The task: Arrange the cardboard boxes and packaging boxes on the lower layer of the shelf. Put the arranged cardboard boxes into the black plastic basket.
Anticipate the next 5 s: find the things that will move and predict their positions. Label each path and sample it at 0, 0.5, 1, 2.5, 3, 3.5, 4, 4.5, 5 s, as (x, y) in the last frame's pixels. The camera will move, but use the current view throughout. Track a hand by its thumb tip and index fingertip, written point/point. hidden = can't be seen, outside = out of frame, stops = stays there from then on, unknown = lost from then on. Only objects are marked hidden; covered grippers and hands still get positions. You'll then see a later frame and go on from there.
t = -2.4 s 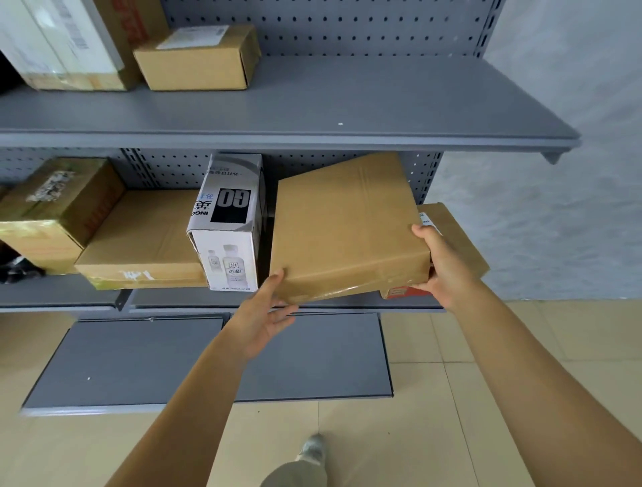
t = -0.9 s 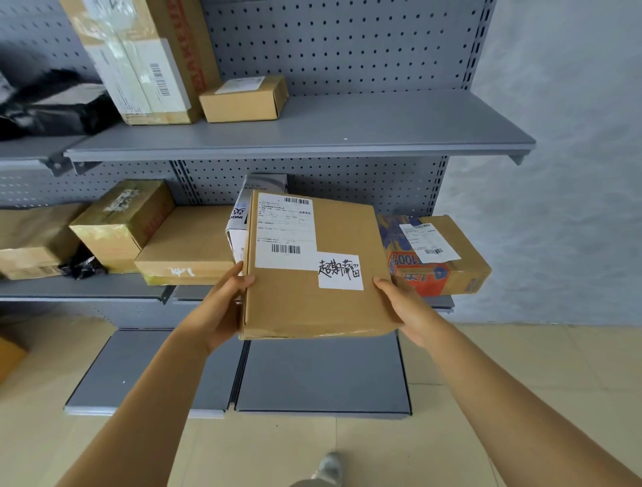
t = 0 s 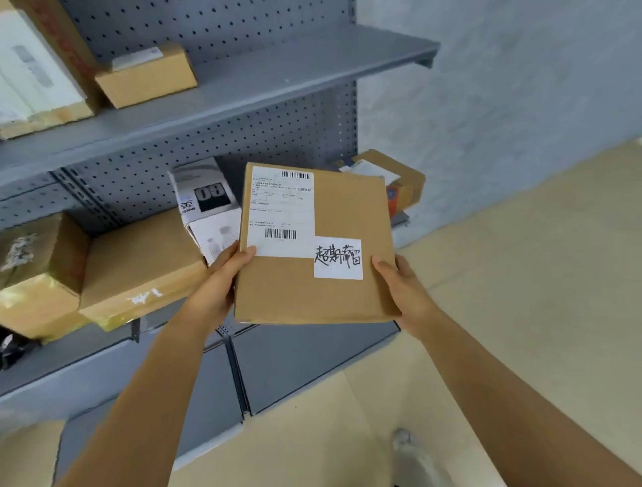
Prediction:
flat cardboard box with handwritten label: (316, 246) (393, 426) outside hidden hidden hidden hidden hidden hidden
left hand: (256, 247)/(260, 241) (340, 385)/(335, 355) outside unknown
right hand: (371, 257)/(376, 253) outside/(489, 468) unknown

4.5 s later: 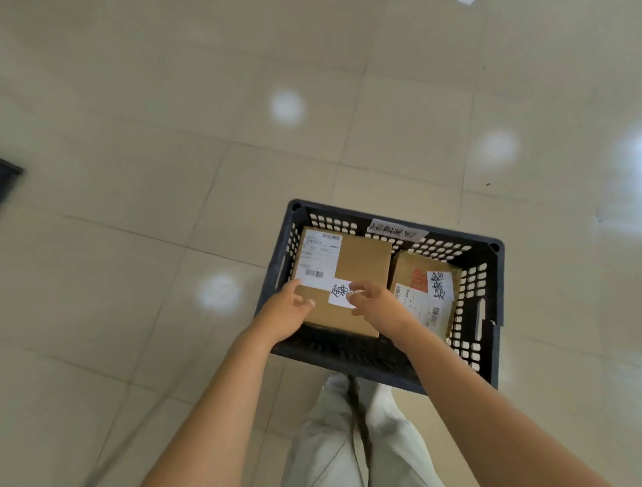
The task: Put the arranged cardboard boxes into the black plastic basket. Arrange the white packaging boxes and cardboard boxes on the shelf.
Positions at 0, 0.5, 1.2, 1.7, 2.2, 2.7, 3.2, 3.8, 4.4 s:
left hand: (313, 297)/(298, 274) (49, 449)/(16, 407) unknown
right hand: (348, 293)/(349, 284) (137, 440)/(131, 383) unknown

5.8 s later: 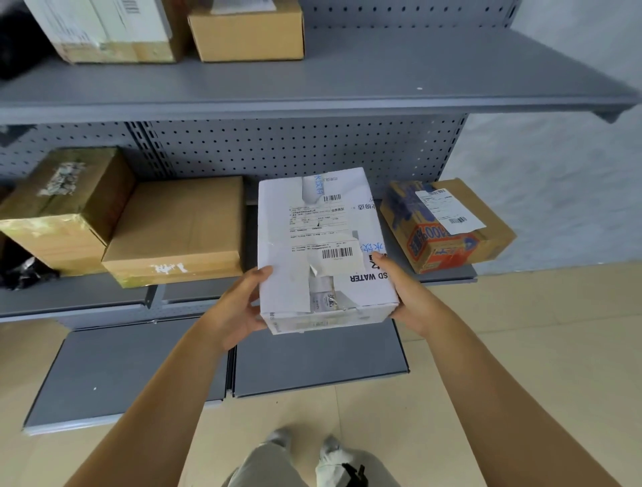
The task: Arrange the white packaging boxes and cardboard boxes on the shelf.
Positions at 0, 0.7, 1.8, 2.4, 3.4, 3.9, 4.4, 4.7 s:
white bottled-water carton: (324, 249) (336, 233) (352, 224) stops
flat cardboard box with yellow tape: (179, 229) (179, 229) (179, 229) (187, 229) (172, 265) (152, 222) (191, 262) (193, 283)
left hand: (273, 268)/(283, 271) (306, 238)/(305, 234) (137, 246)/(123, 244) (127, 244)/(127, 259) (105, 297)/(78, 265) (176, 321)/(81, 250) (135, 306)/(135, 266) (80, 299)/(96, 309)
right hand: (371, 255)/(357, 261) (367, 251)/(371, 242) (255, 222)/(264, 198) (230, 229)/(243, 232) (264, 303)/(268, 294) (106, 250)/(186, 221) (209, 244)/(256, 225) (256, 252)/(246, 253)

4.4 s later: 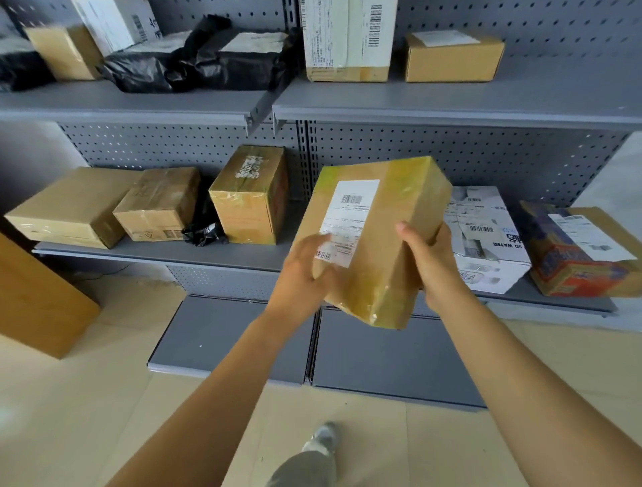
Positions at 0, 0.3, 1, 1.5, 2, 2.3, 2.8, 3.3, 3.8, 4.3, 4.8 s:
flat cardboard box with yellow tape: (371, 237) (359, 257) (333, 247) (352, 229) (355, 225) (361, 226) stops
taped cardboard box with red lettering: (250, 193) (250, 193) (250, 193) (250, 193) (250, 193) (250, 193) (250, 193) (252, 199) (261, 193) (262, 211) (237, 205)
left hand: (330, 262)/(330, 233) (277, 253)/(274, 266) (285, 250)/(285, 261) (307, 220)/(306, 232) (314, 230)/(306, 225) (269, 231)/(273, 231) (204, 191)/(215, 194) (210, 210)/(227, 194) (226, 214)/(244, 197) (221, 218)/(232, 224) (207, 212)/(214, 208)
right hand: (397, 222)/(421, 216) (426, 237)/(405, 239) (388, 264)/(384, 257) (395, 241)/(405, 232) (380, 241)/(392, 220) (352, 229)/(359, 213) (263, 196)/(285, 178) (211, 185)/(266, 173) (234, 187)/(286, 182) (267, 223)/(288, 217) (253, 236)/(264, 211)

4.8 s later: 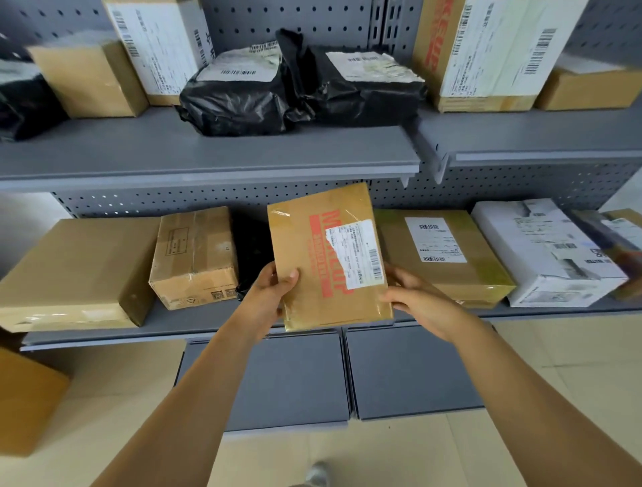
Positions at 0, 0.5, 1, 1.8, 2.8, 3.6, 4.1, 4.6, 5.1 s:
taped cardboard box with red lettering: (329, 257) (334, 245) (334, 235) (341, 234) stops
small black plastic mail bag: (252, 249) (252, 249) (252, 249) (252, 249) (256, 249) (238, 257) (257, 257) (265, 273) (272, 269)
left hand: (296, 271)/(292, 262) (304, 257)/(287, 226) (300, 238)/(291, 205) (299, 267)/(284, 235) (254, 287)/(259, 264) (231, 272)/(240, 273) (239, 271)/(244, 266) (173, 288)/(164, 311) (168, 259)/(171, 280)
right hand: (374, 297)/(369, 262) (365, 256)/(368, 244) (369, 238)/(373, 218) (366, 255)/(381, 238) (270, 274)/(275, 273) (275, 262)/(281, 258) (274, 264)/(274, 246) (282, 277)/(289, 259) (215, 258)/(238, 247)

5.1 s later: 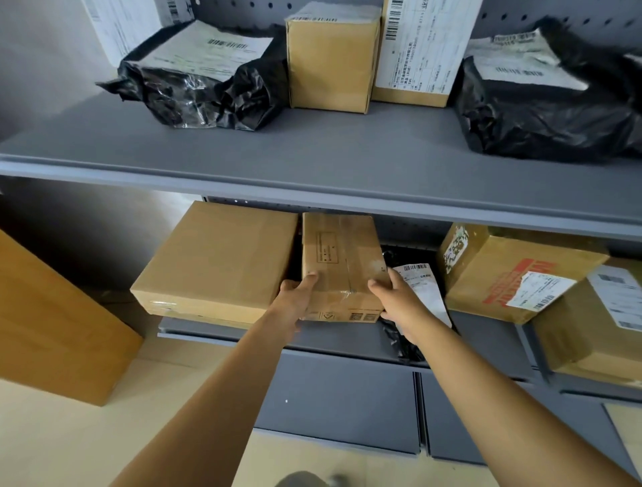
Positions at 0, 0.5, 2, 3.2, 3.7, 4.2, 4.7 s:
small worn cardboard box with QR codes: (342, 267) (366, 284) (371, 338) (345, 253) (348, 243) stops
wide plain cardboard box: (219, 263) (219, 263) (219, 263) (219, 263) (219, 263) (212, 263) (144, 272)
left hand: (317, 269)/(308, 289) (329, 311)/(327, 309) (339, 364)/(326, 316) (308, 263)/(287, 227) (155, 256)/(146, 240) (163, 263)/(164, 281) (73, 259)/(106, 276)
right hand: (368, 277)/(382, 266) (405, 294)/(393, 293) (436, 350)/(406, 327) (361, 284)/(397, 268) (268, 301)/(297, 288) (243, 284)/(268, 278) (196, 263)/(240, 255)

